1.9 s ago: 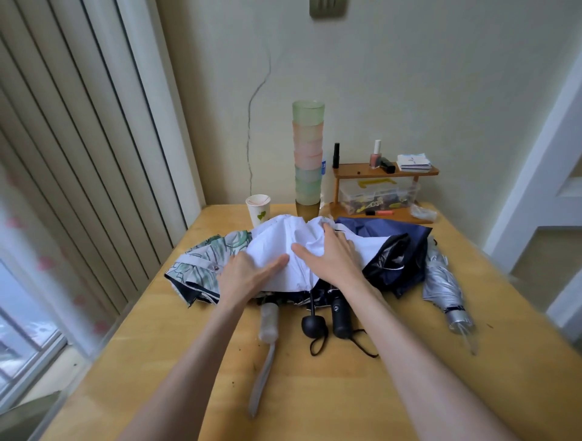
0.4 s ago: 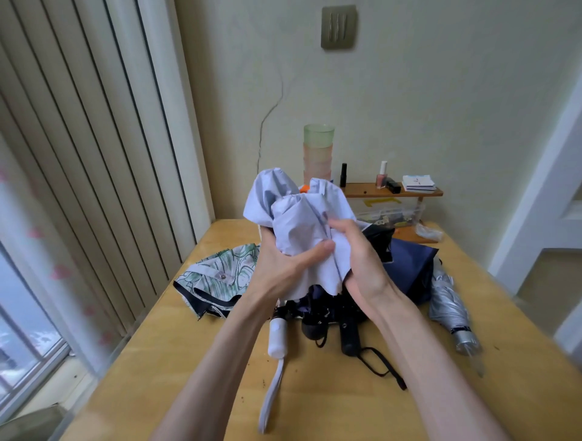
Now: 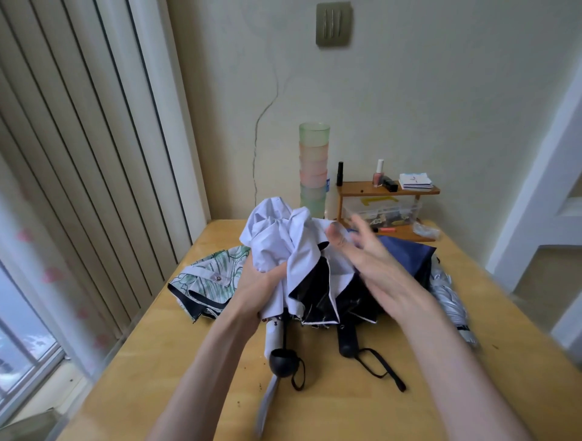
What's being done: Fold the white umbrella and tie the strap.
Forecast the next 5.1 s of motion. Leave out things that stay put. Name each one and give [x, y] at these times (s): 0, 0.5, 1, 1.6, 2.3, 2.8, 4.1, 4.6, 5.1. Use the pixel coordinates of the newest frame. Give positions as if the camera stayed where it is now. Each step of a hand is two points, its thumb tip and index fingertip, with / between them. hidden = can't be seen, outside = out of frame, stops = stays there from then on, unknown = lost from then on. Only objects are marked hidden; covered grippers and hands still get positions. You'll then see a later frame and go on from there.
white folding umbrella: [293, 262] [301, 260] [295, 278] [302, 269] [310, 261] [305, 259] [301, 258] [289, 256] [274, 258]
left hand: [301, 265]/[293, 249] [335, 290]/[326, 249] [316, 303]/[316, 270] [297, 248]/[311, 250] [328, 272]/[320, 247] [332, 270]/[317, 246] [324, 292]/[305, 253] [303, 264]/[300, 256] [282, 256]/[272, 246]
right hand: [327, 224]/[332, 210] [299, 239]/[305, 221] [287, 275]/[294, 248] [304, 247]/[313, 221] [314, 242]/[316, 225] [329, 229]/[317, 210] [326, 237]/[330, 220] [314, 240]/[308, 225] [349, 235]/[351, 233]

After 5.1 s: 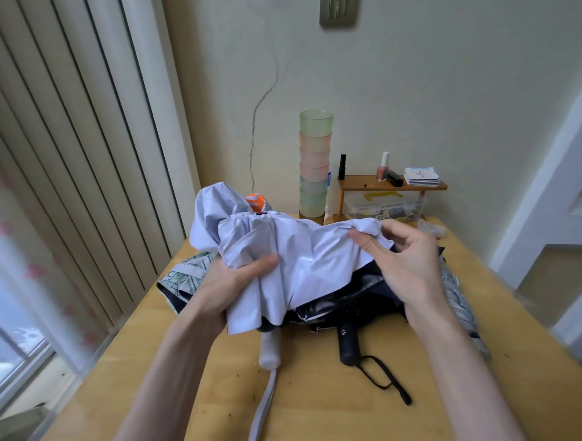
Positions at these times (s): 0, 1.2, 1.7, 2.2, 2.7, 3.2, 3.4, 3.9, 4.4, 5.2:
white folding umbrella: [271, 259] [310, 266] [316, 302] [319, 302] [311, 284] [320, 280] [322, 274] [316, 305] [318, 283] [326, 284]
left hand: [279, 257]/[269, 246] [330, 287]/[326, 260] [287, 233]/[274, 192] [284, 264]/[284, 273] [264, 239]/[269, 220] [218, 270]/[221, 271] [186, 261]/[212, 238] [275, 317]/[284, 237] [322, 312]/[321, 304] [366, 327]/[317, 248]
right hand: [354, 236]/[357, 233] [297, 273]/[309, 216] [296, 295]/[300, 235] [322, 282]/[327, 254] [330, 261]/[341, 246] [344, 261]/[352, 247] [352, 260]/[362, 245] [332, 280]/[336, 259] [316, 263]/[324, 245] [308, 255]/[318, 223]

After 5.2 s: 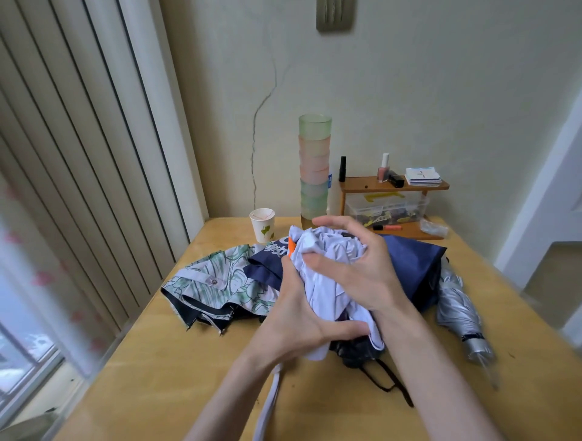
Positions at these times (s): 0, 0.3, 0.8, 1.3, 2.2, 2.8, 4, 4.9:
white folding umbrella: [326, 286] [327, 282] [315, 277] [314, 283] [262, 252] [256, 251] [244, 244] [230, 264]
left hand: [367, 329]/[316, 251] [350, 323]/[339, 282] [333, 315]/[337, 297] [349, 322]/[341, 298] [267, 266]/[266, 257] [252, 262]/[246, 248] [248, 258]/[242, 239] [221, 291]/[220, 246]
right hand: [308, 258]/[317, 226] [313, 250]/[327, 228] [296, 278]/[316, 214] [303, 260]/[323, 236] [333, 248]/[335, 242] [359, 245]/[361, 222] [370, 247]/[365, 227] [335, 284]/[338, 287]

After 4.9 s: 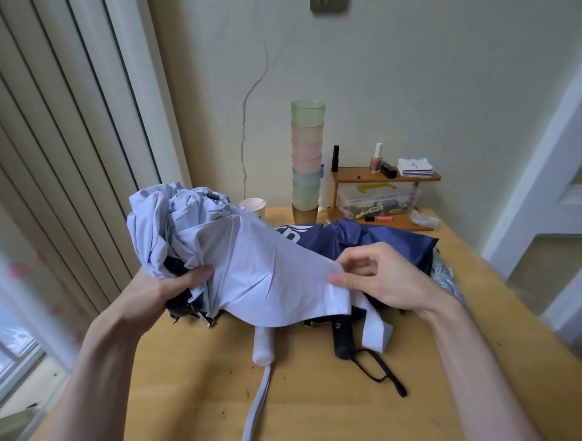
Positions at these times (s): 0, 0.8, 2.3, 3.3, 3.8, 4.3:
white folding umbrella: [218, 255] [216, 249] [252, 247] [261, 252] [254, 251] [268, 245]
left hand: [209, 283]/[208, 235] [214, 273]/[209, 239] [258, 246]/[248, 241] [292, 289]/[290, 278] [276, 305]/[280, 287] [278, 278]/[276, 276]
right hand: [329, 275]/[331, 278] [326, 264]/[353, 285] [349, 213]/[342, 215] [221, 191]/[211, 174] [250, 224]/[247, 192] [260, 207]/[290, 212]

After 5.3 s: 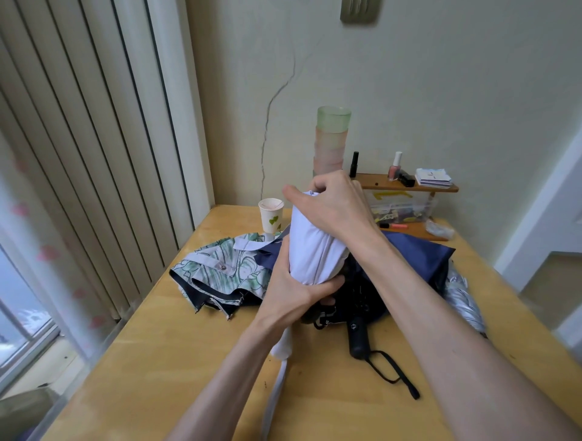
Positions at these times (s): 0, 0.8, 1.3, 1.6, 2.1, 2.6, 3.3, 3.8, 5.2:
white folding umbrella: [314, 247] [275, 234] [267, 228] [274, 227] [269, 226] [271, 226] [279, 226] [286, 229] [281, 234]
left hand: [343, 284]/[316, 236] [266, 224]/[283, 230] [266, 225]/[245, 220] [279, 226]/[250, 218] [272, 222]/[241, 216] [270, 225]/[242, 219] [286, 236]/[252, 221] [294, 240]/[255, 223] [280, 261]/[255, 205]
right hand: [289, 188]/[327, 199] [311, 216]/[316, 216] [335, 258]/[321, 216] [371, 241]/[361, 205] [370, 249]/[372, 243] [385, 253]/[383, 247] [396, 263]/[396, 260] [420, 254]/[416, 263] [350, 269]/[345, 265]

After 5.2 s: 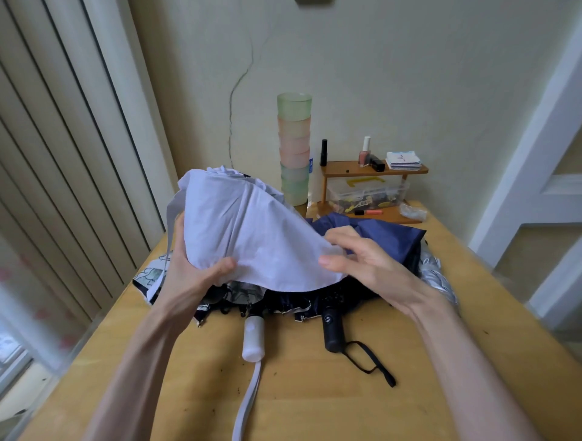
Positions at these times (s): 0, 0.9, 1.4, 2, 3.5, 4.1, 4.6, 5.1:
white folding umbrella: [238, 232] [231, 234] [230, 229] [237, 223] [245, 227] [238, 212] [241, 215] [252, 210]
left hand: [238, 261]/[209, 203] [230, 251]/[200, 200] [232, 242]/[194, 203] [242, 239]/[188, 198] [240, 242]/[199, 202] [266, 242]/[240, 216] [267, 256]/[242, 216] [281, 255]/[248, 216]
right hand: [314, 262]/[310, 259] [338, 268]/[335, 264] [340, 252]/[340, 247] [342, 217]/[339, 218] [340, 224]/[338, 211] [211, 158]/[192, 137] [215, 161]/[221, 160] [204, 160]/[213, 159]

